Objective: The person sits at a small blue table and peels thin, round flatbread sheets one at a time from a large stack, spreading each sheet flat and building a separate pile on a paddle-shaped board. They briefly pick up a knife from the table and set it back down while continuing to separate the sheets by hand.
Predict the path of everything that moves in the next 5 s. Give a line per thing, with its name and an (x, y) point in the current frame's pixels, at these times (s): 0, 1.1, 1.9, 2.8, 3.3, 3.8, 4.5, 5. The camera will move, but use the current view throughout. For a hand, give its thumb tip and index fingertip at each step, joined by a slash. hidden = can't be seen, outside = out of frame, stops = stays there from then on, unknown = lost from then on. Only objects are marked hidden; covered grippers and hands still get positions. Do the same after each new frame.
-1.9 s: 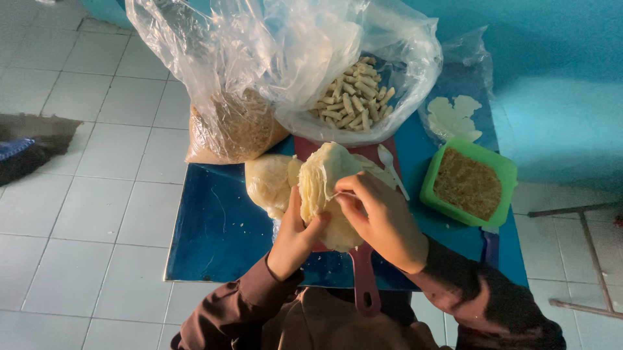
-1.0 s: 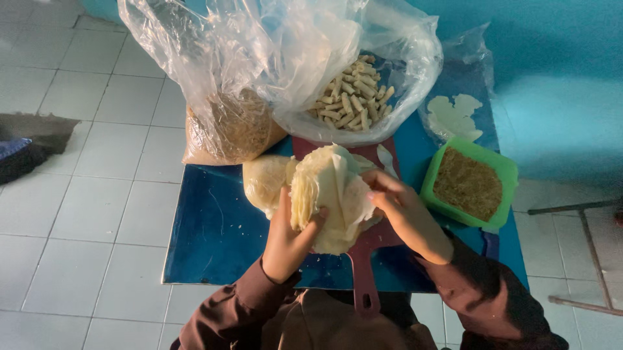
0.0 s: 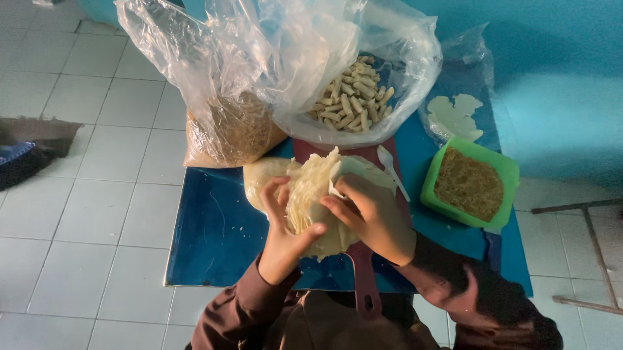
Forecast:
thick stack of round flatbread sheets: (313, 200) (300, 192) (270, 197) (270, 200) (283, 200) (279, 202) (278, 205) (286, 205)
thin round flatbread sheet: (346, 194) (369, 185) (356, 178) (356, 185) stops
left hand: (324, 227)/(285, 178) (278, 192)/(260, 170) (219, 190)/(235, 155) (223, 192)/(238, 159) (244, 191)/(253, 161) (237, 195)/(247, 162) (237, 198)/(244, 167) (249, 196)/(253, 168)
right hand: (324, 201)/(335, 191) (392, 150)/(391, 144) (354, 197)/(344, 181) (351, 228)/(347, 217) (379, 169)/(381, 159) (368, 161)/(371, 161) (381, 185)/(377, 151) (360, 228)/(360, 219)

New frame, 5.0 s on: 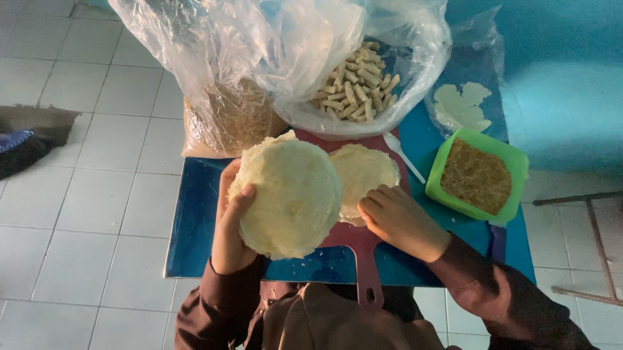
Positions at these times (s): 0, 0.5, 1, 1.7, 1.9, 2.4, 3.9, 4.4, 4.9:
thick stack of round flatbread sheets: (287, 197) (330, 200) (333, 191) (329, 198) (328, 200) (326, 204) (274, 212) (258, 210) (260, 208)
thin round flatbread sheet: hidden hidden hidden (313, 196) (312, 187) (316, 183) (429, 136) (360, 179) (361, 184)
left hand: (249, 188)/(253, 159) (291, 182)/(297, 156) unknown
right hand: (363, 220)/(363, 211) (357, 199)/(350, 153) (378, 170)/(361, 141) (326, 244)/(324, 233) (338, 219)/(338, 208) (310, 223)/(319, 196) (433, 114)/(432, 106) (355, 220)/(340, 205) (392, 167)/(392, 162)

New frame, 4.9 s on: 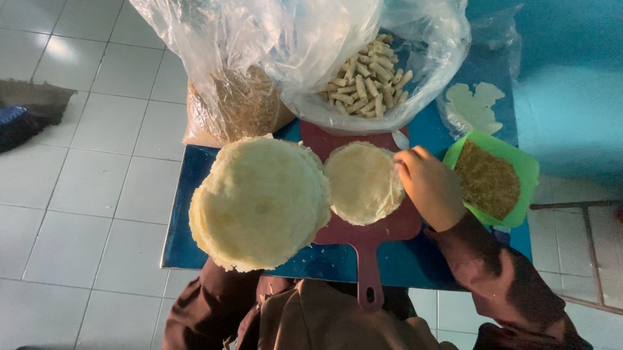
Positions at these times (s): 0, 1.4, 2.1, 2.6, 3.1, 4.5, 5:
thick stack of round flatbread sheets: (260, 202) (316, 194) (322, 194) (320, 195) (343, 158) (348, 142) (344, 148)
thin round flatbread sheet: (365, 183) (379, 175) stops
thin round flatbread sheet: hidden hidden (327, 191) (325, 180) (351, 146) (358, 137) (358, 160)
left hand: (247, 192)/(276, 171) (305, 179)/(325, 155) (307, 182)/(324, 157) (305, 176)/(322, 158) (307, 149)/(334, 133) (348, 180)/(354, 146) (337, 180)/(343, 147)
right hand: (397, 167)/(397, 161) (325, 247)/(325, 240) (316, 250)/(321, 238) (340, 221)/(343, 213) (345, 193)/(349, 181) (355, 179)/(346, 151) (370, 156)/(371, 145)

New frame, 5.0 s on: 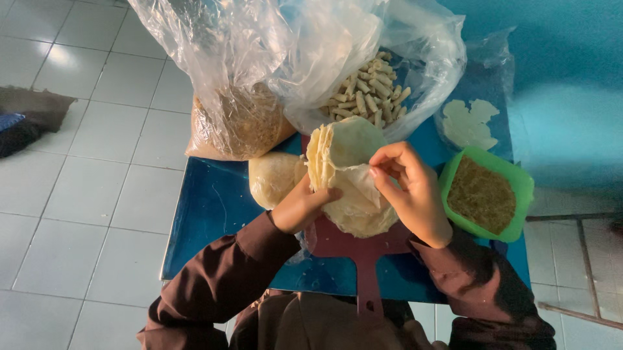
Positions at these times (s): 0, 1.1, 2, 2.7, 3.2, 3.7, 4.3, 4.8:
thick stack of round flatbread sheets: (344, 162) (328, 174) (320, 192) (284, 185) (280, 182) (299, 183) (343, 155) (341, 155)
thin round flatbread sheet: (358, 175) (373, 196) (388, 188) (448, 159) (373, 193) (362, 226) stops
left hand: (337, 194)/(342, 161) (310, 193)/(321, 159) (291, 204)/(312, 171) (248, 199)/(271, 163) (244, 199)/(264, 160) (276, 200)/(293, 166) (339, 199)/(347, 163) (335, 199)/(340, 161)
right hand: (369, 172)/(371, 161) (371, 148)/(368, 144) (423, 147)/(403, 142) (483, 141)/(466, 128) (365, 227)/(357, 215) (369, 220)/(368, 207) (358, 197)/(357, 185) (350, 195)/(353, 184)

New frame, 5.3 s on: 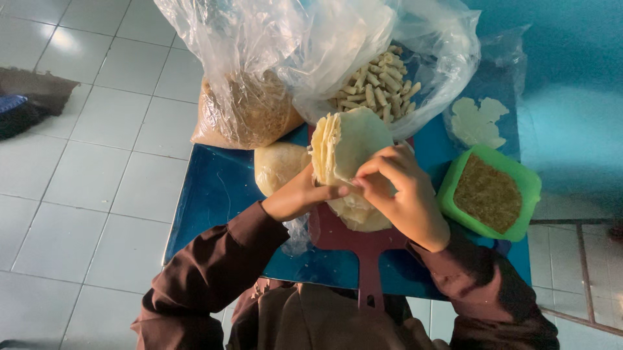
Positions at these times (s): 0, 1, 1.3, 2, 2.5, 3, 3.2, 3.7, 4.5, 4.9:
thick stack of round flatbread sheets: (350, 151) (344, 164) (340, 164) (349, 178) (348, 175) (337, 164) (327, 156) (307, 139) (309, 140) (342, 153)
thin round flatbread sheet: (361, 153) (374, 170) (366, 163) (392, 174) (395, 172) (411, 156) (421, 152) (435, 144) (376, 187) (364, 217)
left hand: (344, 191)/(351, 156) (333, 172)/(344, 165) (341, 175)/(350, 162) (347, 179)/(348, 144) (345, 178)/(342, 137) (316, 155)/(325, 131) (296, 143)/(312, 127) (271, 130)/(293, 111) (272, 131)/(294, 115) (312, 164)/(320, 132)
right hand: (361, 181)/(364, 176) (386, 148)/(384, 145) (363, 169)/(367, 149) (397, 155)/(391, 150) (394, 143)/(389, 144) (424, 128)/(418, 124) (447, 126)/(433, 124) (441, 144)/(441, 123) (381, 230)/(375, 219) (394, 198)/(389, 186)

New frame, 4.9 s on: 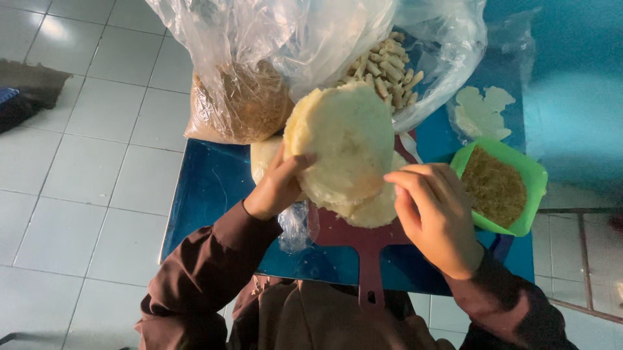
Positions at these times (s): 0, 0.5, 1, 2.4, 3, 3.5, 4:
thick stack of round flatbread sheets: (340, 147) (351, 146) (354, 155) (352, 160) (345, 159) stops
thin round flatbread sheet: hidden hidden (364, 152) (370, 171) (374, 154) (369, 151) (377, 156)
left hand: (309, 158)/(317, 124) (340, 195)/(331, 133) (343, 193)/(336, 133) (342, 194)/(335, 133) (343, 173)/(336, 128) (345, 179)/(335, 125) (338, 173)/(333, 126)
right hand: (393, 193)/(389, 181) (360, 191)/(362, 181) (357, 199)/(357, 178) (377, 161)/(383, 153) (394, 137)/(391, 125) (369, 140)/(381, 136) (366, 141)/(381, 140)

